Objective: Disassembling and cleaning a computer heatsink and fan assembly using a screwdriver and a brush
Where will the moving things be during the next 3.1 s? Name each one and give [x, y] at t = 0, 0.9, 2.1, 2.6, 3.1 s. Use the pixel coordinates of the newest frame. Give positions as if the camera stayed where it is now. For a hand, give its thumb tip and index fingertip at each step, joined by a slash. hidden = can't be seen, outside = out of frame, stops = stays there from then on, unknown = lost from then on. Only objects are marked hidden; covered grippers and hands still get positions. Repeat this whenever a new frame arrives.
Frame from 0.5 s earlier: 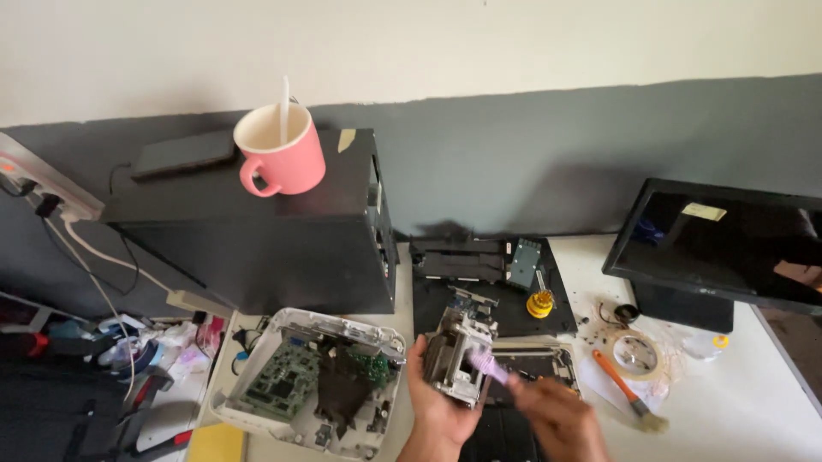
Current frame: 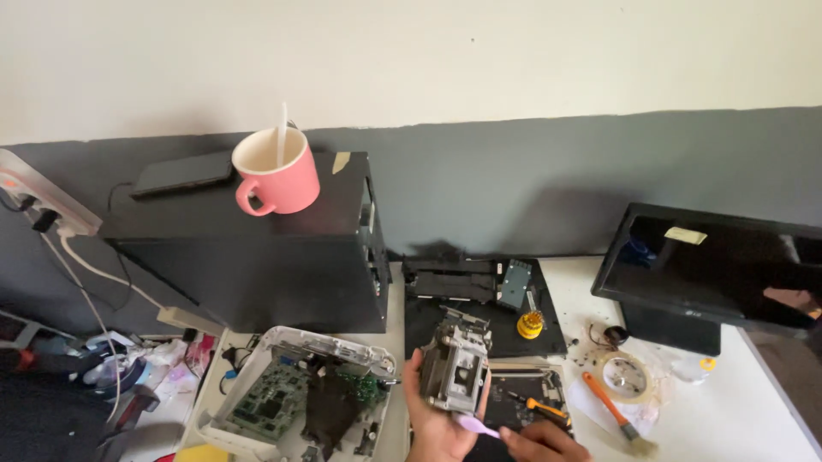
gray metal heatsink-like assembly: [456, 367] [516, 413] [491, 381] [521, 394] [520, 410]
light purple toothbrush: [487, 430] [554, 392] outside outside hidden
left hand: [416, 354]/[458, 347] [461, 388]/[496, 378] [445, 349]/[495, 349] [475, 362]/[517, 373] [471, 374]/[527, 361]
right hand: [508, 442]/[519, 450] [588, 413]/[579, 396] outside/[527, 421] outside/[530, 415] outside

